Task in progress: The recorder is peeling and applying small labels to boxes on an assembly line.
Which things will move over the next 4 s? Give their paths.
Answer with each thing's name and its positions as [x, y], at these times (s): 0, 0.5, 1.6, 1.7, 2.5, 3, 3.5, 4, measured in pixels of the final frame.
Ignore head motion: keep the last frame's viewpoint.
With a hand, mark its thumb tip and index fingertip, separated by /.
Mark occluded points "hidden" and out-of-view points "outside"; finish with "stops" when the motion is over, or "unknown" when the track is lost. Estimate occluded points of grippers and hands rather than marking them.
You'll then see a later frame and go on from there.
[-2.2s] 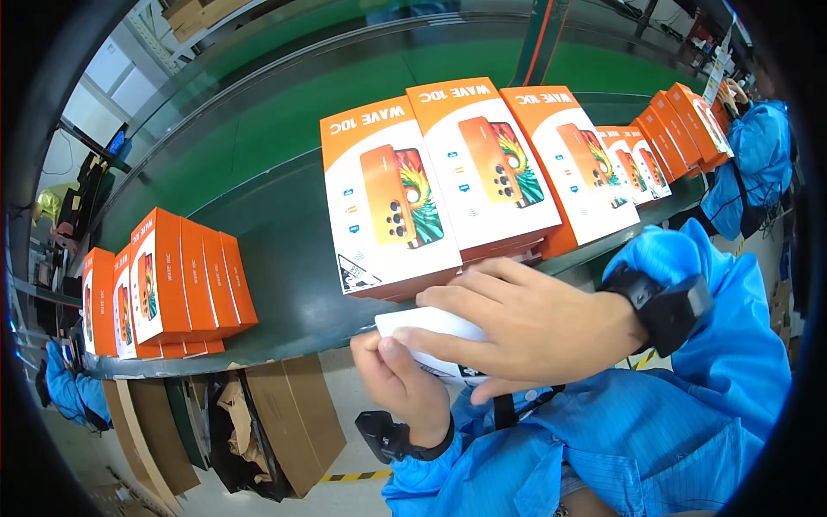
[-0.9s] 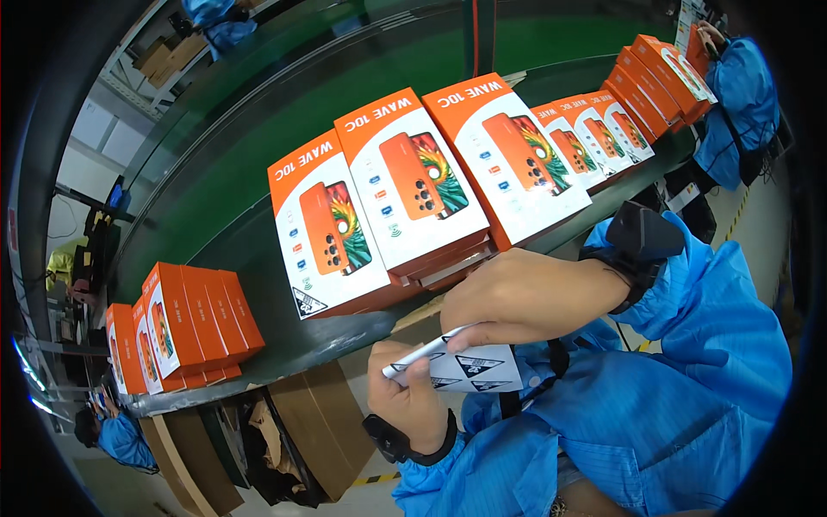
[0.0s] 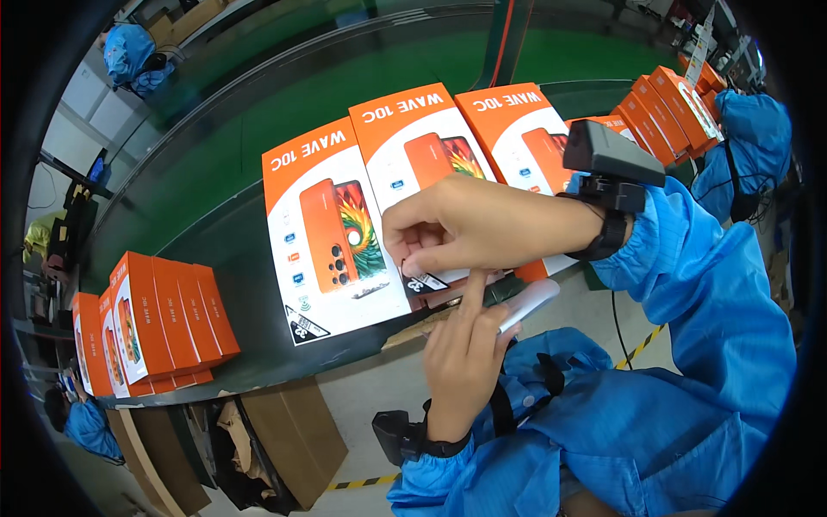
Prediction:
white label backing sheet: [527, 305] [525, 304] [512, 365] [512, 365] [615, 308] stops
left hand: [516, 320]/[497, 315] [513, 320]/[495, 311] [466, 349]/[451, 344] [463, 353]/[452, 344] [618, 301]/[580, 308] [611, 297]/[578, 306] stops
right hand: [413, 276]/[416, 260] [409, 267]/[413, 257] [496, 351]/[483, 320] [498, 353]/[486, 324] [560, 242]/[556, 233] [549, 249]/[545, 237] [550, 248]/[543, 240] [537, 249]/[529, 189]

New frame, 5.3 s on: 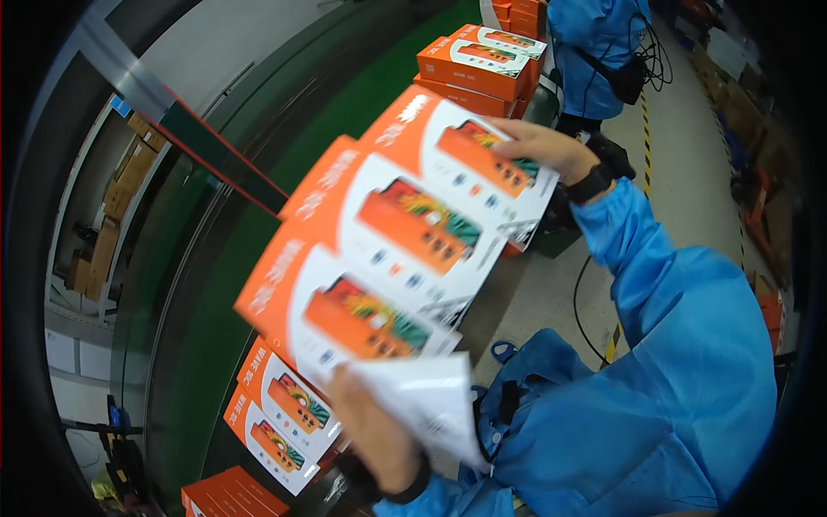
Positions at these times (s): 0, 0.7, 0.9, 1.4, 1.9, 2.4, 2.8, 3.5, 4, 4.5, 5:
white label backing sheet: [426, 401] [439, 273] [420, 322] [379, 466] [364, 491] [364, 501] [357, 500] [339, 501] [358, 471] stops
row of three orange phone boxes: [407, 233] [433, 189] [417, 196] stops
black triangular label: [446, 311] [454, 230] [454, 230] hidden hidden hidden hidden hidden hidden hidden hidden
black triangular label: [519, 231] [493, 186] [490, 194] [490, 194] hidden hidden hidden hidden hidden hidden hidden
black triangular label: hidden hidden hidden hidden hidden hidden hidden [332, 492] [303, 488] stops
left hand: [341, 381]/[358, 370] [380, 263]/[383, 268] [356, 325]/[371, 330] [331, 482]/[331, 467] [367, 499]/[343, 488] [350, 500]/[344, 502] [349, 498]/[342, 500] [334, 496]/[335, 498] [365, 475]/[349, 478] stops
right hand: [490, 153]/[466, 131] [470, 154]/[458, 134] [460, 288]/[419, 243] [417, 464]/[353, 442] [389, 497]/[360, 477] [360, 503]/[361, 488] [355, 498]/[351, 485] [335, 499]/[323, 495] [293, 487]/[291, 481] [296, 485]/[292, 479] [297, 474]/[273, 464]

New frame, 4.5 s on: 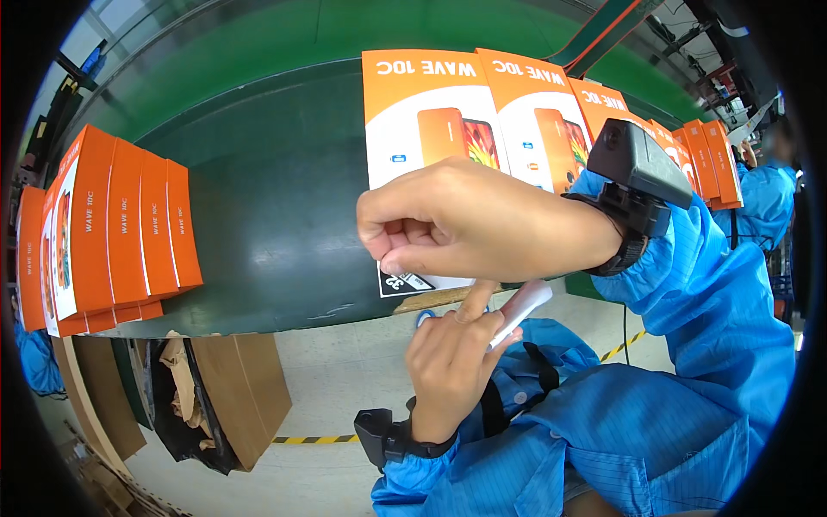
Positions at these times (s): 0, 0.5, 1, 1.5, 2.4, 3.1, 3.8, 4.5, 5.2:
white label backing sheet: [519, 311] [515, 311] [494, 366] [580, 347] [591, 316] [562, 330] [615, 328] [604, 330] [632, 287]
black triangular label: [401, 282] [393, 277] [419, 271] stops
black triangular label: hidden hidden [469, 346] [567, 250] [526, 254] [544, 242] stops
black triangular label: hidden hidden hidden hidden hidden hidden [626, 322] [680, 305] [625, 253]
left hand: [518, 330]/[490, 319] [514, 327]/[492, 313] [445, 353]/[440, 322] [559, 335]/[528, 329] [588, 308]/[553, 305] [549, 323]/[506, 299] [621, 334]/[577, 324] [594, 316]/[573, 321] [631, 301]/[621, 293]
right hand: [392, 265]/[398, 247] [401, 244]/[393, 186] [476, 350]/[470, 327] [570, 235]/[569, 225] [523, 244]/[524, 231] [572, 350]/[561, 273] [639, 335]/[622, 315] [683, 299]/[677, 287] [626, 245]/[621, 238]

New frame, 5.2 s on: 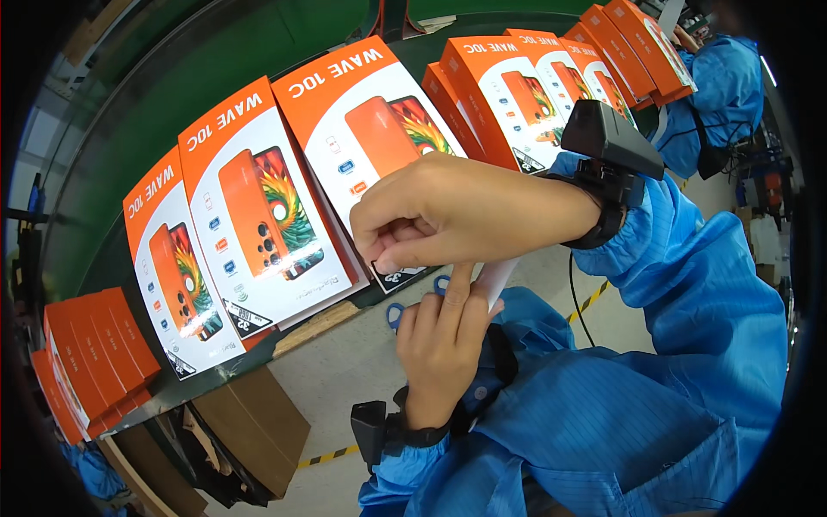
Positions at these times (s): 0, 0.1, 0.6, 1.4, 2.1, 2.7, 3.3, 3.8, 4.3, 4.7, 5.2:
white label backing sheet: [494, 282] [495, 281] [492, 284] [294, 417] [330, 298] [540, 136] [455, 346] [334, 369] [327, 351] [327, 348] [332, 355]
row of three orange phone boxes: [255, 207] [255, 207] [255, 207] [255, 207] [495, 119] [603, 83] [592, 75] stops
black triangular label: [244, 319] [244, 319] [244, 319] [244, 319] [448, 264] [598, 137] hidden hidden hidden hidden hidden
black triangular label: [394, 277] [395, 278] [394, 275] [395, 260] [572, 199] [653, 140] hidden hidden hidden hidden hidden
black triangular label: hidden hidden hidden hidden hidden hidden hidden [204, 361] [212, 353] [211, 353] [211, 343]
left hand: [497, 300]/[471, 297] [497, 302]/[474, 292] [496, 304]/[473, 292] [236, 445]/[227, 385] [238, 272]/[253, 233] [518, 94]/[506, 84] [401, 339]/[413, 324] [295, 389]/[308, 369] [303, 352]/[307, 350] [311, 350]/[308, 351] [317, 350]/[310, 350]
right hand: [390, 267]/[388, 255] [390, 268]/[389, 256] [392, 271]/[385, 256] [435, 268]/[371, 164] [622, 119]/[595, 69] [650, 97]/[650, 73] [448, 359]/[437, 345] [199, 353]/[204, 340] [206, 343]/[210, 333] [206, 344]/[210, 334] [221, 342]/[208, 319]

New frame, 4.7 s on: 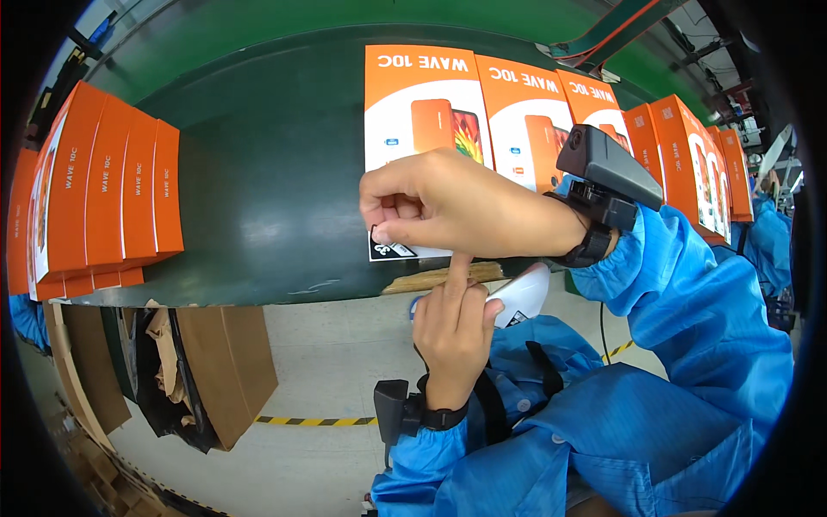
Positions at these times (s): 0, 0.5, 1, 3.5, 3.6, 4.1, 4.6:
white label backing sheet: [519, 297] [514, 308] [460, 345] [557, 301] [559, 299] [556, 342] [570, 326]
black triangular label: hidden hidden hidden hidden hidden [542, 325] [634, 247]
left hand: [503, 294]/[476, 297] [503, 296]/[475, 297] [416, 329]/[422, 326] [548, 306]/[535, 305] [545, 306]/[532, 306] [515, 314]/[503, 325] [537, 309]/[525, 323]
right hand: [378, 235]/[390, 225] [387, 244]/[395, 205] [477, 360]/[450, 290] [503, 253]/[501, 228] [503, 233]/[508, 189] [547, 324]/[543, 300] [641, 238]/[634, 234]

